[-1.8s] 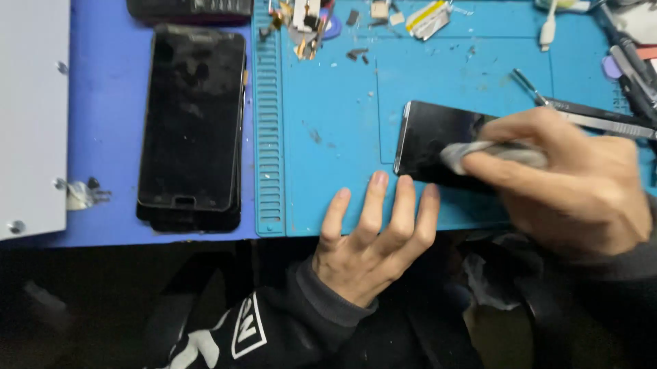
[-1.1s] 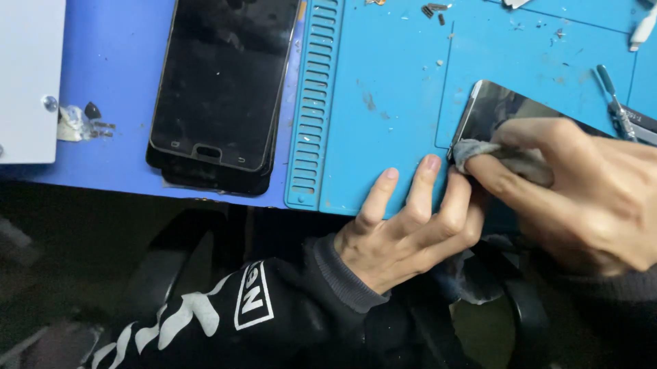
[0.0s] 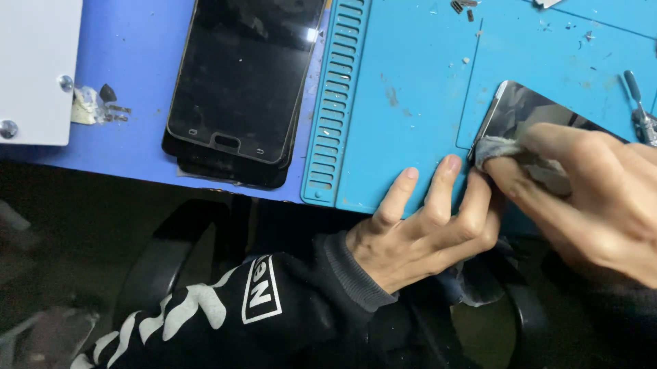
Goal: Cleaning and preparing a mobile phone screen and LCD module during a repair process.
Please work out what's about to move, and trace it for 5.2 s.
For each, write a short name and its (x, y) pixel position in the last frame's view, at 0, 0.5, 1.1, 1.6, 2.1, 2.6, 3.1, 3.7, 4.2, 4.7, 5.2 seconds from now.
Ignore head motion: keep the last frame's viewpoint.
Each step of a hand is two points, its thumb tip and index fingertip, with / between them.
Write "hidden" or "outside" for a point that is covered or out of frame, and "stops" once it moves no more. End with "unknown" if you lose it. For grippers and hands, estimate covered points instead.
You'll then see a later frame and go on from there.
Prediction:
gray cleaning cloth: (521, 162) (521, 168) (532, 141) (523, 148) (519, 163) (535, 128) (600, 225) (594, 219) (647, 239) (575, 179) (604, 218)
left hand: (475, 214)/(474, 199) (473, 216)/(480, 200) (466, 213)/(481, 192) (463, 213)/(483, 192) (467, 216)/(485, 194) (467, 214)/(488, 193) (475, 216)/(482, 224) (475, 220)/(504, 231) (474, 227)/(511, 235) (476, 230)/(505, 232) (471, 226)/(503, 232)
right hand: (533, 175)/(499, 152) (532, 191)/(494, 152) (549, 170)/(506, 135) (534, 172)/(497, 136) (533, 178)/(494, 148) (539, 154)/(503, 130) (577, 239)/(577, 234) (593, 253)/(579, 224) (630, 276)/(619, 229) (592, 224)/(590, 192) (608, 271)/(598, 214)

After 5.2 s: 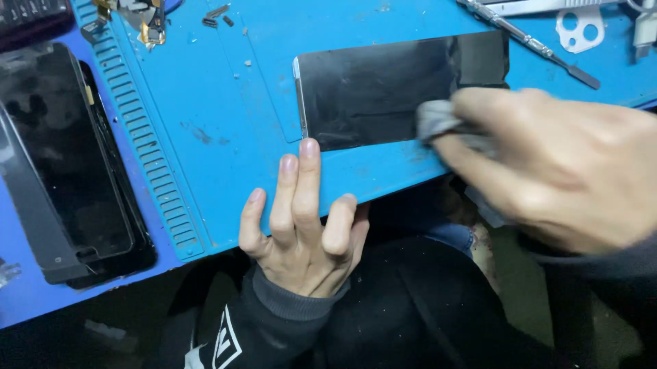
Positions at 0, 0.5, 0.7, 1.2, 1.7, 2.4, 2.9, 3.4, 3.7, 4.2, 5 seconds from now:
phone LCD module with silver back and orange flex cable: (400, 90) (400, 90) (400, 90) (420, 95) (415, 99) (415, 99) (415, 99) (400, 111) (437, 137) outside outside
gray cleaning cloth: (450, 125) outside (606, 125) (584, 117) (543, 88) (518, 80) (441, 158) (606, 47) (641, 56) (564, 46) (486, 47)
left hand: (341, 201)/(345, 203) (365, 199)/(344, 204) (379, 200)/(354, 190) (519, 171)/(511, 119) (499, 157)/(521, 119) (488, 163)/(509, 129) (444, 214)/(443, 194) (387, 158)/(348, 49) (397, 179)/(373, 142) outside outside
right hand: (482, 174)/(441, 125) (623, 131)/(612, 105) (571, 143)/(575, 130) (590, 155)/(555, 115) (558, 144)/(528, 89) (535, 117)/(504, 67) (481, 176)/(439, 151) (559, 87)/(569, 50) (573, 97)/(597, 68) (527, 81)/(543, 53) (484, 75)/(478, 63)

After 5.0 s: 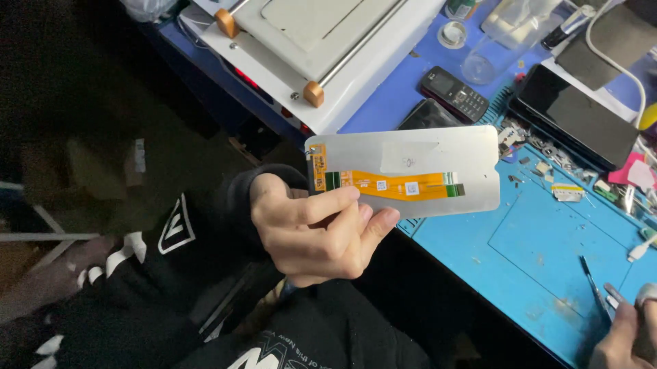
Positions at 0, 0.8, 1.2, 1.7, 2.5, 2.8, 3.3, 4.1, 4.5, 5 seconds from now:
phone LCD module with silver back and orange flex cable: (404, 172) (507, 270) (503, 268) (511, 273) (519, 268) (514, 261) (489, 264) (498, 261) (570, 269) (568, 246)
gray cleaning cloth: (647, 302) (571, 297) (550, 291) (590, 266) outside outside (520, 240) (648, 329) outside (608, 295)
left hand: (369, 215)/(392, 213) (495, 305)/(522, 308) (491, 302)/(512, 300) (487, 308)/(509, 303) (467, 298)/(492, 305) (420, 243)/(425, 243) (433, 266)/(449, 268) (464, 275)/(485, 265) (528, 267)/(549, 260) (520, 257)/(531, 242)
right hand: (630, 314)/(631, 305) (575, 320)/(566, 291) (577, 322)/(567, 299) (575, 290)/(570, 272) (652, 313)/(643, 288) (603, 312)/(598, 289) (522, 269)/(509, 244) (608, 329)/(626, 320) outside (601, 305)/(587, 284)

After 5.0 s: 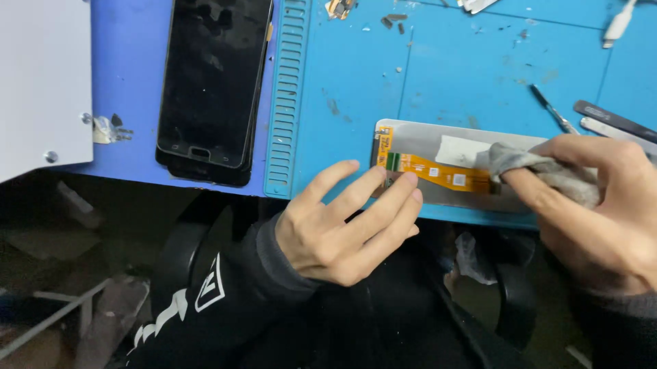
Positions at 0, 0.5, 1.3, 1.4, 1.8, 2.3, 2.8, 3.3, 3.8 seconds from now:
phone LCD module with silver back and orange flex cable: (464, 168) (481, 171) stops
gray cleaning cloth: (542, 170) (485, 148) (434, 131) (458, 133) (509, 133) (563, 133) (499, 140) (495, 136) (491, 132)
left hand: (404, 223)/(410, 197) (403, 194)/(367, 115) (404, 195)/(368, 127) (402, 197)/(369, 130) (396, 190)/(374, 138) (400, 173)/(405, 153) (395, 167)/(403, 148) (392, 168)/(398, 162) (393, 168)/(397, 163)
right hand: (537, 186)/(517, 165) (486, 180)/(443, 148) (436, 166)/(425, 130) (431, 156)/(431, 135) unknown

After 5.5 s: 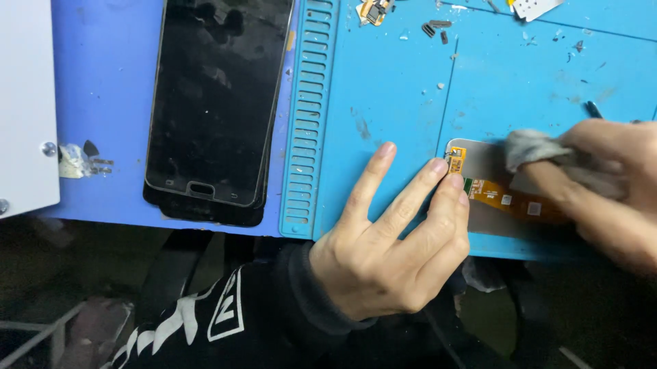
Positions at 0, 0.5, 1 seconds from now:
gray cleaning cloth: (560, 161) (645, 204) outside
left hand: (446, 219)/(453, 204) (461, 228)/(471, 206) (518, 264)/(540, 175)

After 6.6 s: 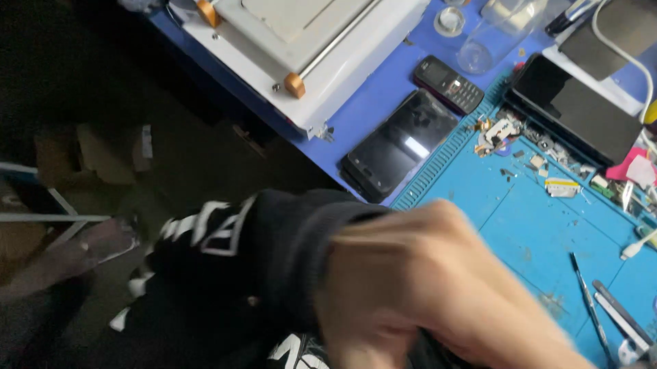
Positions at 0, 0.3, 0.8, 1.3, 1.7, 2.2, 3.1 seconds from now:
gray cleaning cloth: hidden (639, 327) (639, 349) (642, 352) (639, 359) outside (495, 202)
black phone screen with home button cutout: (400, 141) (400, 141) (400, 141) (400, 141) (462, 139) (467, 157) (463, 218)
left hand: outside/(460, 281) outside outside (432, 167)/(423, 102) (417, 162)/(403, 110) (417, 160)/(414, 113) (399, 217)/(413, 184)

